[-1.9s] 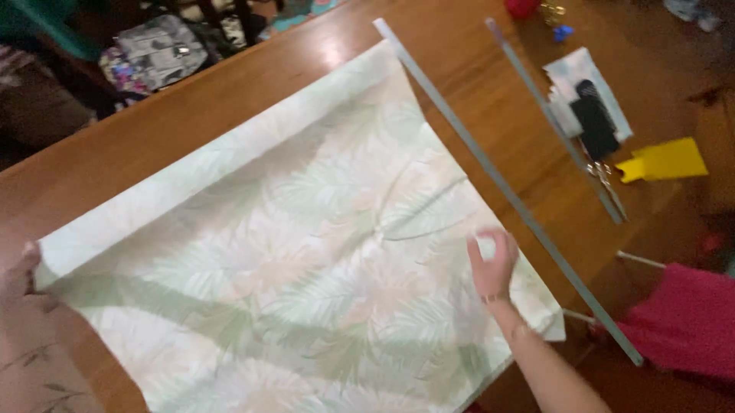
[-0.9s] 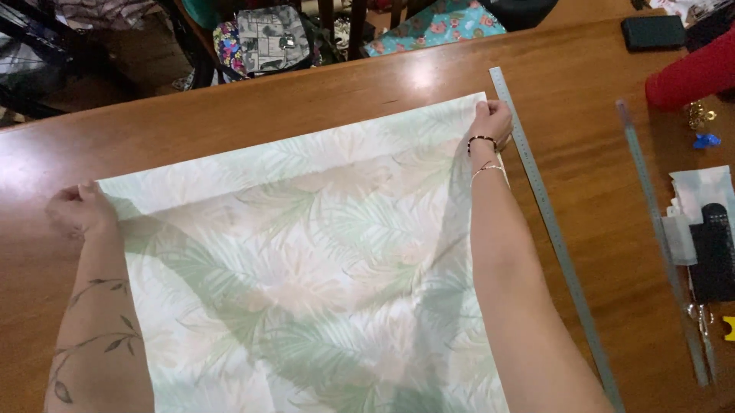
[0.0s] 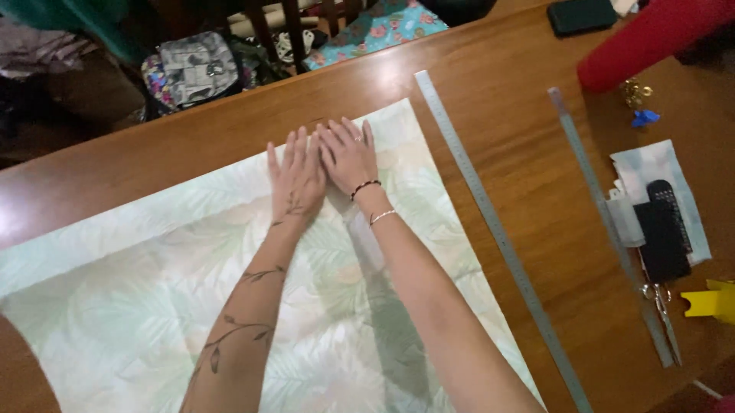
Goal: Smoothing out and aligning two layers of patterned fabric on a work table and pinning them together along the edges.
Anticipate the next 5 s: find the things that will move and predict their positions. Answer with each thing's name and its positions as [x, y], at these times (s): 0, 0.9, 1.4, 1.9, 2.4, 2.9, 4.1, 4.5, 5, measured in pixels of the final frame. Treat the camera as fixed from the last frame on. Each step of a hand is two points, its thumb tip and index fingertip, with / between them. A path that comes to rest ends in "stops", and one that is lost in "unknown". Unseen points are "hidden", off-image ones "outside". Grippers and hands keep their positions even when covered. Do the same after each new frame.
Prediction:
folded leaf-print fabric: [276, 304] [331, 295] [355, 288] [361, 285] [367, 286] [361, 306] [351, 310] [369, 309] [364, 318]
left hand: [319, 165]/[318, 133] [391, 162]/[383, 126] [446, 161]/[422, 113] [451, 176]/[425, 111] [452, 176]/[426, 112] [442, 164]/[408, 128] [442, 225]/[421, 140] [446, 223]/[423, 142] [465, 311]/[477, 289]
right hand: [320, 147]/[318, 128] [417, 226]/[436, 206] [495, 327]/[502, 319] [536, 382]/[535, 394] [534, 380]/[533, 394] [535, 379]/[529, 390] [411, 295]/[441, 263] [493, 402]/[532, 382] outside/[546, 408]

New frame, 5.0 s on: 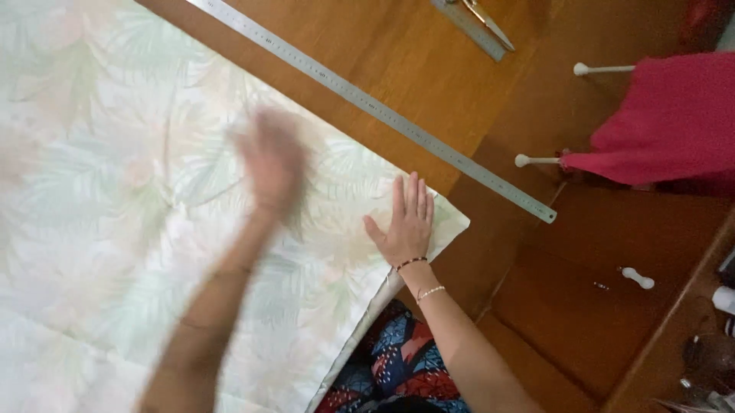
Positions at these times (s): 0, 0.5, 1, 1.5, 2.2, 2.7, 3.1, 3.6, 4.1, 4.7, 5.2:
folded leaf-print fabric: [167, 212] [168, 289] [160, 323] [140, 321] [118, 298] [93, 290] [71, 283] [97, 263] [94, 268] [86, 280] [80, 284]
left hand: [295, 144]/[285, 115] [304, 305]/[273, 283] outside [194, 305]/[148, 297] [170, 313]/[116, 312] [176, 308]/[119, 310] [133, 321]/[121, 314] outside outside outside outside
right hand: [365, 217]/[398, 177] [378, 218]/[396, 185] [376, 217]/[395, 186] [207, 283]/[181, 261] outside outside outside outside outside outside outside

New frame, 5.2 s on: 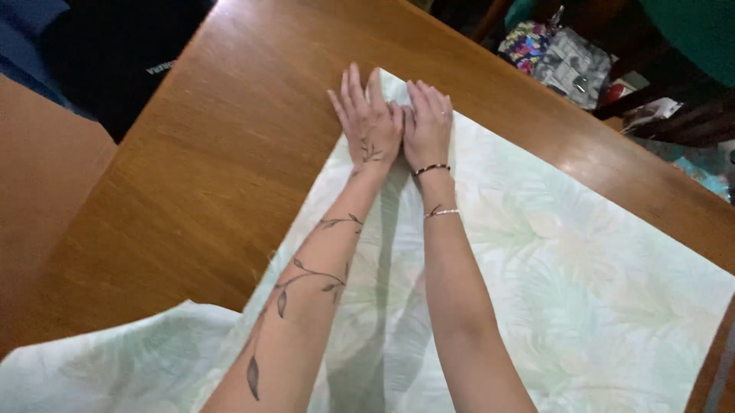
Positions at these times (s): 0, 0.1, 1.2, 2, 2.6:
folded leaf-print fabric: [459, 293] [464, 287] [444, 262] [457, 298] [466, 313]
left hand: [394, 100]/[380, 74] [388, 105]/[377, 73] [378, 67]/[400, 61] [366, 72]/[393, 78] [377, 69]/[395, 63]
right hand: [411, 104]/[412, 83] [405, 97]/[407, 76] [408, 87]/[405, 68] [375, 129]/[391, 91] [357, 260]/[363, 231]

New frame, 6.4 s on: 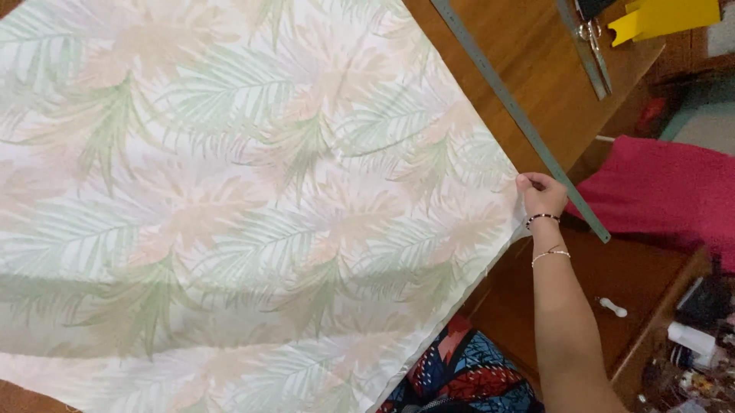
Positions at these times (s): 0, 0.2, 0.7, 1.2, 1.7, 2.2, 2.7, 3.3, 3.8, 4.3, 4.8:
folded leaf-print fabric: [235, 189] [237, 191] [239, 189] [241, 183] [266, 190] [357, 220] [358, 248] [300, 193] [281, 175] [262, 160] [228, 190]
right hand: [519, 178]/[523, 177] [520, 178]/[523, 175] [520, 175]/[523, 174] [517, 174]/[526, 171] [514, 178]/[520, 176] [534, 204]/[542, 198] [536, 205]/[538, 177] [482, 225]/[508, 179] [480, 227]/[510, 179] [487, 187]/[504, 152] outside

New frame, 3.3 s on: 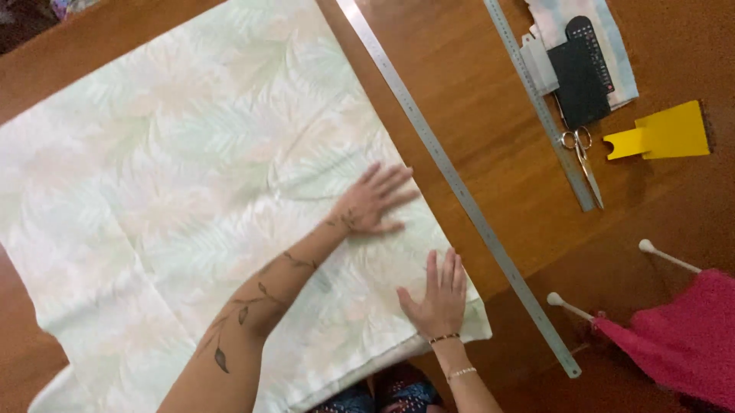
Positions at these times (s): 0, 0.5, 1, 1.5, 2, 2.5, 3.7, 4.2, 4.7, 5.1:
folded leaf-print fabric: [218, 206] [212, 182] [199, 160] [189, 192] [195, 202] [205, 206] [204, 228] [212, 264] [219, 270] [221, 290]
left hand: [406, 228]/[422, 193] [352, 82]/[337, 27] [340, 41]/outside [314, 30]/outside [242, 53]/[170, 22] [43, 115]/outside [182, 189]/[130, 170] [286, 332]/[249, 313] [293, 341]/[255, 325] [383, 313]/[358, 283]
right hand: [398, 289]/[431, 252] [404, 293]/[436, 253] [414, 255]/[438, 226] outside [263, 14]/outside [259, 8]/outside [268, 5]/outside [229, 246]/[209, 221] [385, 326]/[385, 292] [516, 301]/[556, 279]

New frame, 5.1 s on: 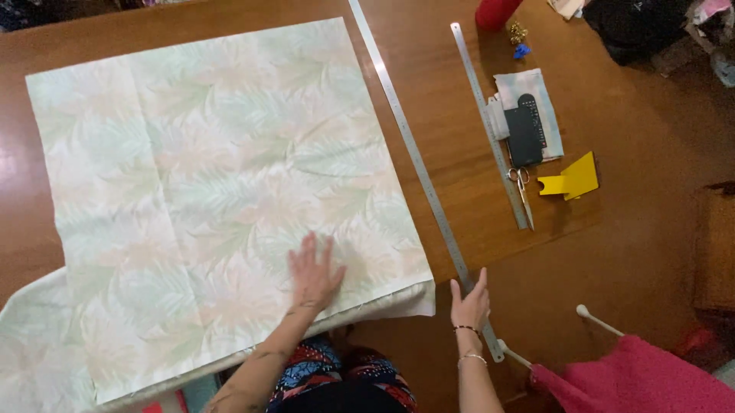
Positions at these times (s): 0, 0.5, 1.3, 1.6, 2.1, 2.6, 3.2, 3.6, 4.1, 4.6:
folded leaf-print fabric: [224, 206] [234, 204] [234, 204] [234, 204] [234, 204] [228, 199] [236, 213] [239, 227] [227, 239] [230, 237]
long steel ruler: [420, 172] [388, 173] [371, 180] [379, 194] [386, 207] [394, 199] [431, 210] [433, 230] [415, 255] [415, 255]
left hand: [345, 267]/[330, 237] [392, 200]/[375, 179] [385, 204]/[371, 171] [385, 203]/[372, 169] [385, 203]/[371, 168] [343, 223]/[321, 197] [310, 241]/[273, 218] [293, 246]/[272, 229] [212, 373]/[229, 358] [193, 360]/[206, 354]
right hand: [453, 279]/[485, 267] [431, 318]/[444, 302] [412, 313]/[426, 293] [408, 293]/[429, 273] [406, 301]/[428, 280] [413, 298]/[422, 284] [450, 287]/[461, 276] [455, 291]/[468, 287] [396, 301]/[397, 299] [388, 283]/[395, 292]

